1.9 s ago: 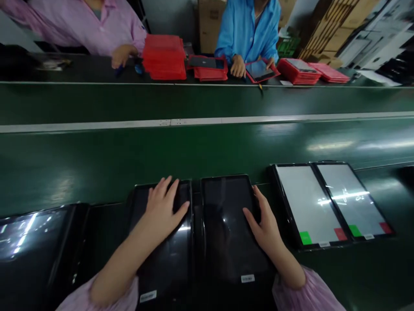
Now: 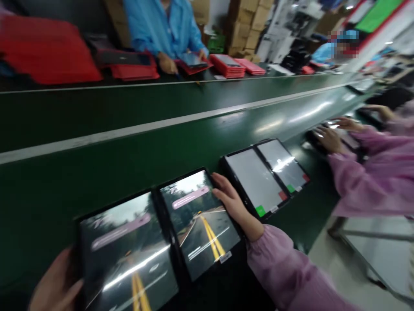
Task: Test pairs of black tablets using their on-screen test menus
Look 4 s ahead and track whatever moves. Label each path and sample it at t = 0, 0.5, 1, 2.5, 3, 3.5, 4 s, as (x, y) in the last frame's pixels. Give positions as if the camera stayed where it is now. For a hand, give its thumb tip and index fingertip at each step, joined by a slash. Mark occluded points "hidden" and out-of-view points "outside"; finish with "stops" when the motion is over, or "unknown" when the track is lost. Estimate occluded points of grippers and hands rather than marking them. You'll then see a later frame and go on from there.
black tablet: hidden (129, 260) (127, 259) (121, 252) stops
black tablet: (199, 223) (194, 224) hidden (181, 224) stops
right hand: (210, 189)/(208, 174) (215, 220)/(214, 228) unknown

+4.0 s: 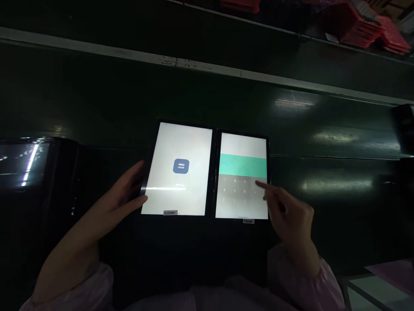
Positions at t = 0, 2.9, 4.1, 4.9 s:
right hand: (265, 189)/(253, 196) (196, 165)/(193, 165) (204, 161)/(203, 175) (234, 152)/(226, 163)

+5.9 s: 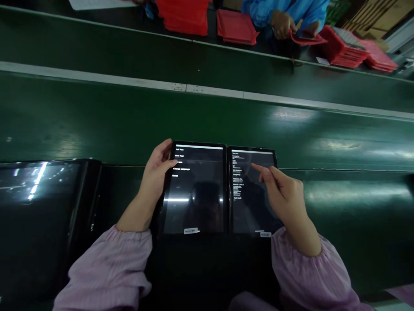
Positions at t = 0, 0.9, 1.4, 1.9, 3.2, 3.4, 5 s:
black tablet: (195, 188) (193, 187) (195, 187) (195, 187) (199, 190) (199, 190) (329, 189)
black tablet: (31, 226) (31, 226) (31, 226) (31, 226) (31, 226) (31, 226) (48, 226)
left hand: (177, 159)/(172, 141) (178, 161)/(173, 140) (175, 155)/(171, 139) (176, 152)/(172, 139) (182, 163)/(176, 138) (185, 165)/(177, 138) (1, 229)/outside
right hand: (262, 167)/(260, 185) (257, 168)/(256, 187) (257, 164)/(254, 178) (257, 168)/(261, 187) (267, 169)/(269, 190) (281, 166)/(280, 186) (201, 261)/(191, 250)

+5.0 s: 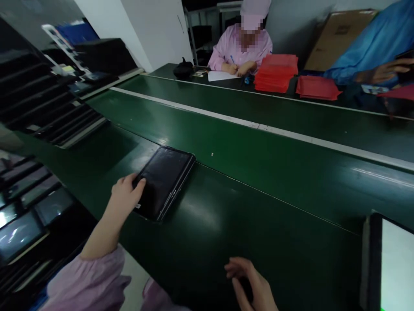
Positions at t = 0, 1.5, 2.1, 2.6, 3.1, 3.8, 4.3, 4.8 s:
black tablet: (160, 181) (204, 207) (205, 208) (210, 209) (213, 206) (217, 207) (221, 204) (231, 198)
black tablet: hidden (269, 231) (272, 231) (274, 228) (275, 229) (277, 231) (280, 232) (289, 224)
left hand: (150, 173)/(146, 176) (224, 186)/(218, 171) (234, 183)/(230, 178) (208, 173)/(208, 164) (199, 185)/(200, 174) (206, 175)/(205, 168) (196, 203)/(196, 195) (215, 212)/(209, 181)
right hand: (224, 264)/(216, 253) (289, 230)/(314, 211) (292, 224)/(322, 205) (293, 226)/(319, 206) unknown

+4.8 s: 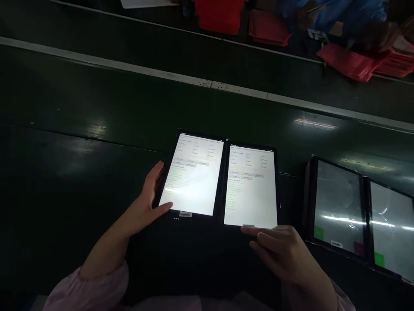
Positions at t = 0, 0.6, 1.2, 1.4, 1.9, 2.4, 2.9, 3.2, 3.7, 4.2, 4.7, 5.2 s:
black tablet: (192, 175) (191, 176) (193, 175) (192, 175) (192, 175) (191, 176) (192, 177) (192, 177) (192, 177) (191, 176) (193, 177) (200, 182)
left hand: (174, 196)/(162, 162) (174, 187)/(165, 160) (165, 199)/(165, 164) (165, 199)/(162, 163) (163, 199)/(160, 163) (163, 189)/(160, 163) (161, 180)/(160, 166) (158, 157)/(159, 151) (162, 143)/(167, 142) (164, 144)/(169, 144) (173, 153)/(171, 145) (173, 162)/(175, 149)
right hand: (253, 233)/(259, 254) (256, 236)/(264, 258) (241, 235)/(244, 255) (248, 230)/(245, 248) (245, 230)/(247, 251) (274, 189)/(266, 180) (276, 187)/(264, 179) (275, 188)/(263, 179) (244, 199)/(233, 191) (277, 188)/(265, 180) (273, 185)/(261, 179) (208, 173)/(205, 169)

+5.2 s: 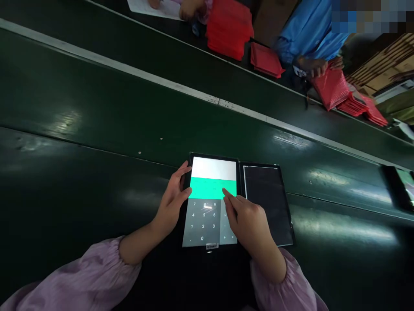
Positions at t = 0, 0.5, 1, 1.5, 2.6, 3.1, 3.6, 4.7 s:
left hand: (191, 184)/(190, 169) (196, 194)/(192, 168) (198, 196)/(197, 170) (195, 195)/(195, 171) (196, 172)/(193, 157) (197, 167)/(194, 154) (194, 171)/(195, 153) (197, 172)/(196, 154)
right hand: (227, 197)/(219, 190) (232, 195)/(224, 192) (227, 200)/(219, 206) (232, 193)/(226, 204) (295, 197)/(285, 195) (294, 210)/(290, 220) (273, 217)/(260, 221) (275, 209)/(259, 210)

